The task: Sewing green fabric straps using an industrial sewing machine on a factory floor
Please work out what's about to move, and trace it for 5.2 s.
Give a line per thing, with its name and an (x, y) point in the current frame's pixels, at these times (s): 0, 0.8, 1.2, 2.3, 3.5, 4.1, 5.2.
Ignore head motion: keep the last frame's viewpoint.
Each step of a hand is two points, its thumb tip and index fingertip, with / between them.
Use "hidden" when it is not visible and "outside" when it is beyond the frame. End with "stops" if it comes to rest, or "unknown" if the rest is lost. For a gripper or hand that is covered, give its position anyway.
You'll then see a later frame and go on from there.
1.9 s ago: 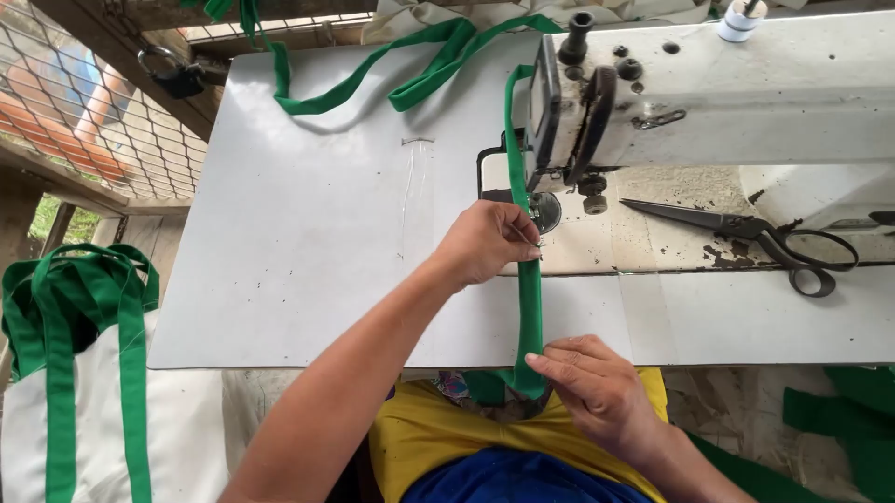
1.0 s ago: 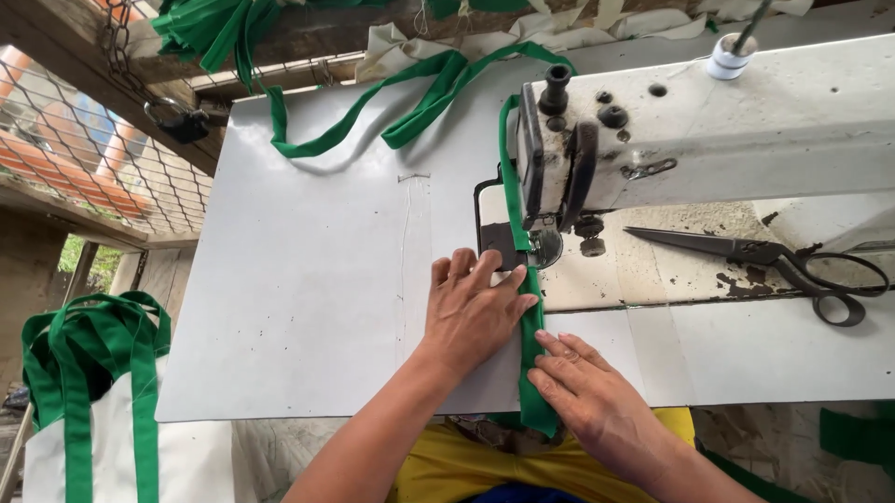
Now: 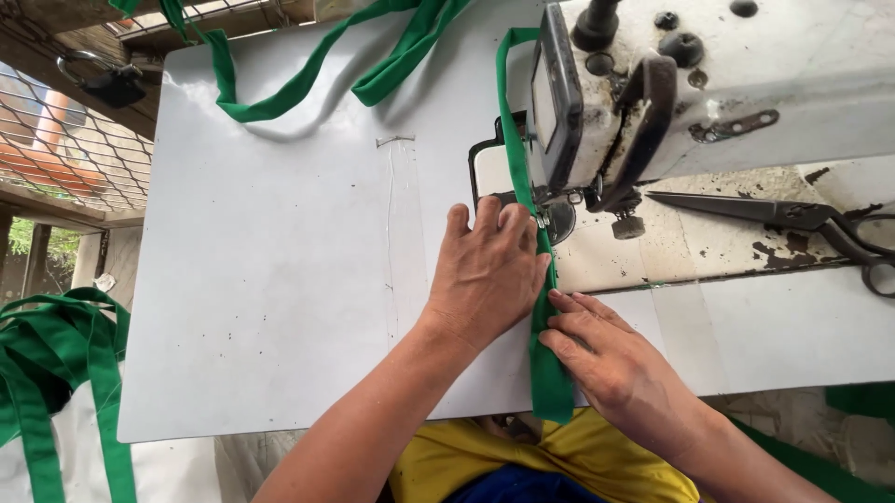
long green fabric strap: (543, 251) (508, 205) (506, 201) (554, 334) (556, 332) (556, 343) (560, 349)
left hand: (545, 250)/(517, 234) (513, 243)/(505, 243) (522, 252)/(518, 250) outside outside outside outside
right hand: (562, 349)/(541, 335) (553, 320)/(539, 305) (546, 307)/(531, 305) unknown

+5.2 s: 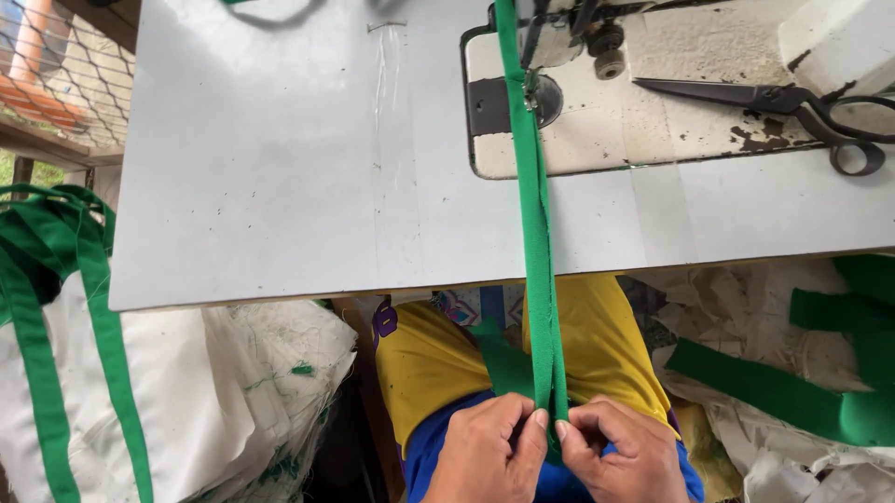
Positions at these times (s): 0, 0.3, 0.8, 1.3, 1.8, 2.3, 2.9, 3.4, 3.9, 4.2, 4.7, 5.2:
long green fabric strap: (536, 217) (537, 214) (534, 219) (533, 219) (533, 220) (531, 216) (531, 211) (529, 202) (533, 164) (531, 155) (529, 154) (528, 161)
left hand: (542, 414)/(529, 435) (539, 419)/(519, 435) (543, 427)/(521, 443) (537, 422)/(520, 433) (542, 426)/(515, 444) (532, 436)/(507, 444) (553, 424)/(509, 447) (540, 422)/(534, 422) (539, 248)/(511, 266) (530, 248)/(503, 261) (537, 238)/(513, 255) (524, 238)/(522, 253)
right hand: (564, 419)/(571, 431) (568, 419)/(576, 432) (554, 430)/(559, 431) (557, 427)/(562, 434) (556, 429)/(561, 439) (557, 428)/(555, 432) (555, 431)/(565, 489) (546, 429)/(540, 405) (560, 416)/(542, 400) (543, 421)/(536, 407) (551, 432)/(539, 403) (533, 424)/(533, 390)

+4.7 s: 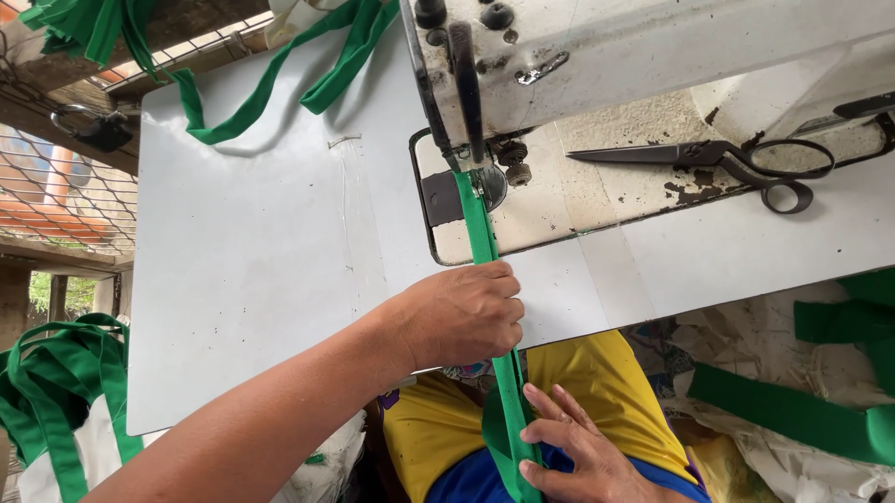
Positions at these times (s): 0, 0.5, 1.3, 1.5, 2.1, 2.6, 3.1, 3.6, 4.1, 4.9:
long green fabric strap: (481, 240) (485, 243) (499, 303) (500, 301) (493, 279) (485, 273) (488, 276) (494, 280) (496, 274) (492, 268)
left hand: (503, 314)/(482, 333) (493, 312)/(493, 327) (504, 285)/(493, 266) (502, 280)/(497, 262) (514, 320)/(491, 243) (461, 254)/(466, 211) (468, 221)/(478, 223) (487, 271)/(484, 238) (503, 296)/(496, 258) (491, 277)/(483, 243)
right hand: outside/(525, 478) (524, 499)/(522, 462) (529, 489)/(521, 478) (521, 481)/(519, 472) (518, 483)/(512, 466) (517, 487)/(512, 489) (501, 489)/(498, 475) (538, 492)/(524, 484) outside/(526, 474) (535, 467)/(514, 443)

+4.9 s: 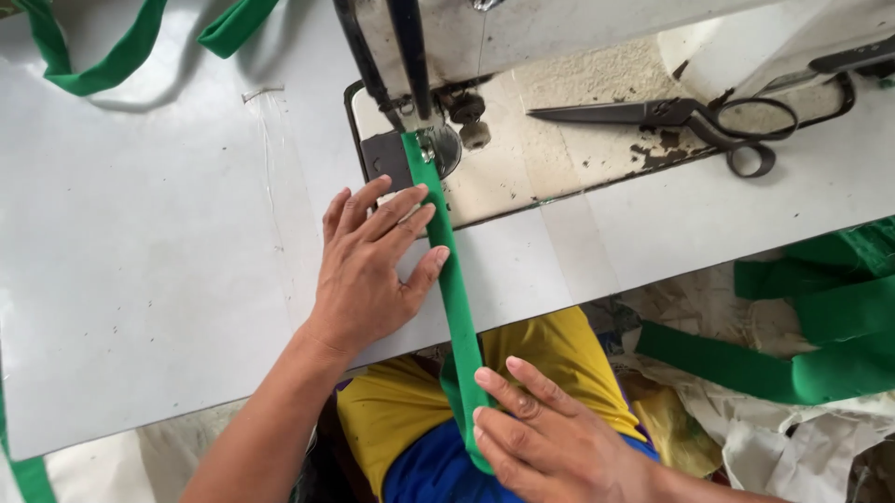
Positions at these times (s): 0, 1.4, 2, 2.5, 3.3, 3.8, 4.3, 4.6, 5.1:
long green fabric strap: (443, 240) (427, 203) (435, 177) (424, 179) (411, 151) (421, 163) (414, 144) (407, 148) (434, 167)
left hand: (443, 251)/(432, 211) (457, 293)/(434, 243) (448, 210)/(429, 166) (454, 246)/(436, 222) (422, 183)/(412, 170) (424, 220)/(427, 201) (403, 164)/(406, 145) (398, 170)/(407, 163) (405, 278)/(386, 310)
right hand: (496, 463)/(472, 436) (481, 385)/(460, 369) (463, 279)/(455, 274) (468, 279)/(455, 275) (445, 206)/(434, 210) (457, 224)/(445, 219) (438, 172)/(431, 164) (503, 263)/(493, 245) (525, 368)/(549, 364)

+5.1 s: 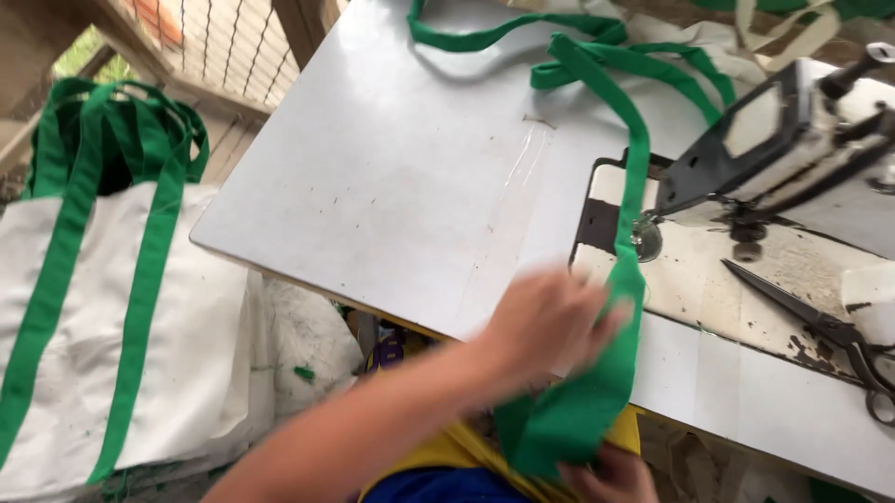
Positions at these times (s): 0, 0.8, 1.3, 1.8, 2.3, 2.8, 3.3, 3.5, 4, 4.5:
long green fabric strap: (628, 245) (626, 278) (619, 304) (620, 306) (636, 315) (635, 316) (650, 326) (644, 325) (655, 281) (646, 280)
left hand: (625, 305)/(584, 319) outside/(564, 492) outside outside outside outside outside outside (626, 363)/(596, 381) (633, 372)/(601, 375)
right hand: (556, 454)/(578, 466) (601, 493)/(587, 477) outside outside outside outside outside outside outside outside

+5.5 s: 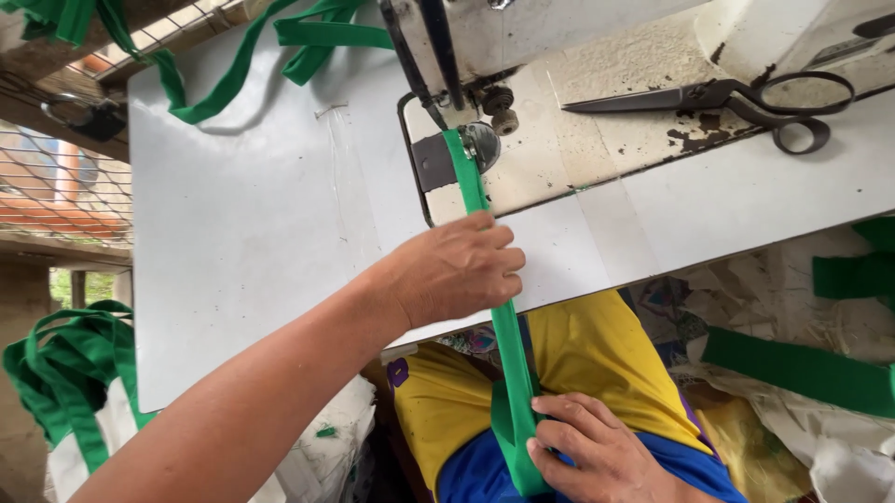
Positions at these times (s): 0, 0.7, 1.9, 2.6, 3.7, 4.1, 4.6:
long green fabric strap: (474, 196) (494, 237) (483, 198) (471, 183) (473, 188) (471, 182) (468, 173)
left hand: (495, 265)/(477, 289) (481, 187)/(481, 202) (498, 251)/(489, 215) (489, 246)/(479, 217) (509, 269)/(492, 239) (493, 249)/(483, 222) (493, 244)/(477, 219)
right hand: (541, 459)/(539, 453) (542, 428)/(548, 452) (546, 437)/(554, 445) (542, 418)/(528, 417) (552, 408)/(539, 398) (536, 385)/(524, 369) (534, 331)/(516, 326)

